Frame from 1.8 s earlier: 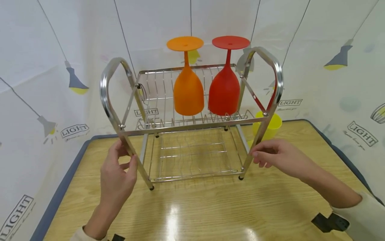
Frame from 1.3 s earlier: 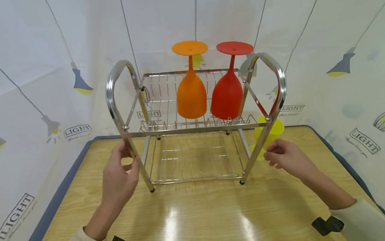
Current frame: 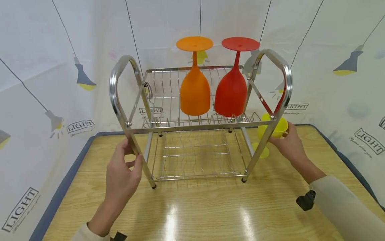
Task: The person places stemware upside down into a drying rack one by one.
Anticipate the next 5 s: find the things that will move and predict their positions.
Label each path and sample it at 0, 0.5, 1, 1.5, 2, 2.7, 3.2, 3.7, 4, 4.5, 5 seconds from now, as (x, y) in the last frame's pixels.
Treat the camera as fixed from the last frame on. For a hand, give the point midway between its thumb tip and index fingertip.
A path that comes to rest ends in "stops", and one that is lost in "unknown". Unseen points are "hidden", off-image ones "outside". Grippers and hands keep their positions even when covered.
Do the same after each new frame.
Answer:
yellow plastic wine glass: (270, 133) (271, 131) (283, 132) (288, 136) (288, 141) (281, 157) (260, 160) (228, 168) (222, 170) (214, 169) (208, 172)
left hand: (141, 146) (141, 146) (141, 146) (141, 147) (142, 147) (142, 147) (142, 147) (142, 148) (142, 148) (136, 152) (158, 155)
right hand: (271, 127) (272, 126) (282, 127) (287, 132) (289, 138) (283, 152) (264, 155) (232, 160) (224, 159) (215, 162) (209, 168)

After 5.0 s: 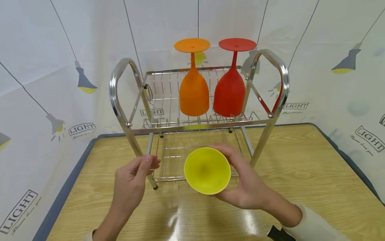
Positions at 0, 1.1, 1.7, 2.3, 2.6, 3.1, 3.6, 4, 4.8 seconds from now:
yellow plastic wine glass: (207, 171) (201, 178) (199, 177) (200, 176) (200, 177) (193, 173) (161, 140) (145, 89) hidden
left hand: (157, 155) (190, 162) (193, 167) (200, 173) (201, 178) (195, 173) (157, 153) (154, 102) unknown
right hand: (209, 168) (209, 186) (207, 195) (205, 177) (204, 178) (220, 166) (262, 142) (259, 138) unknown

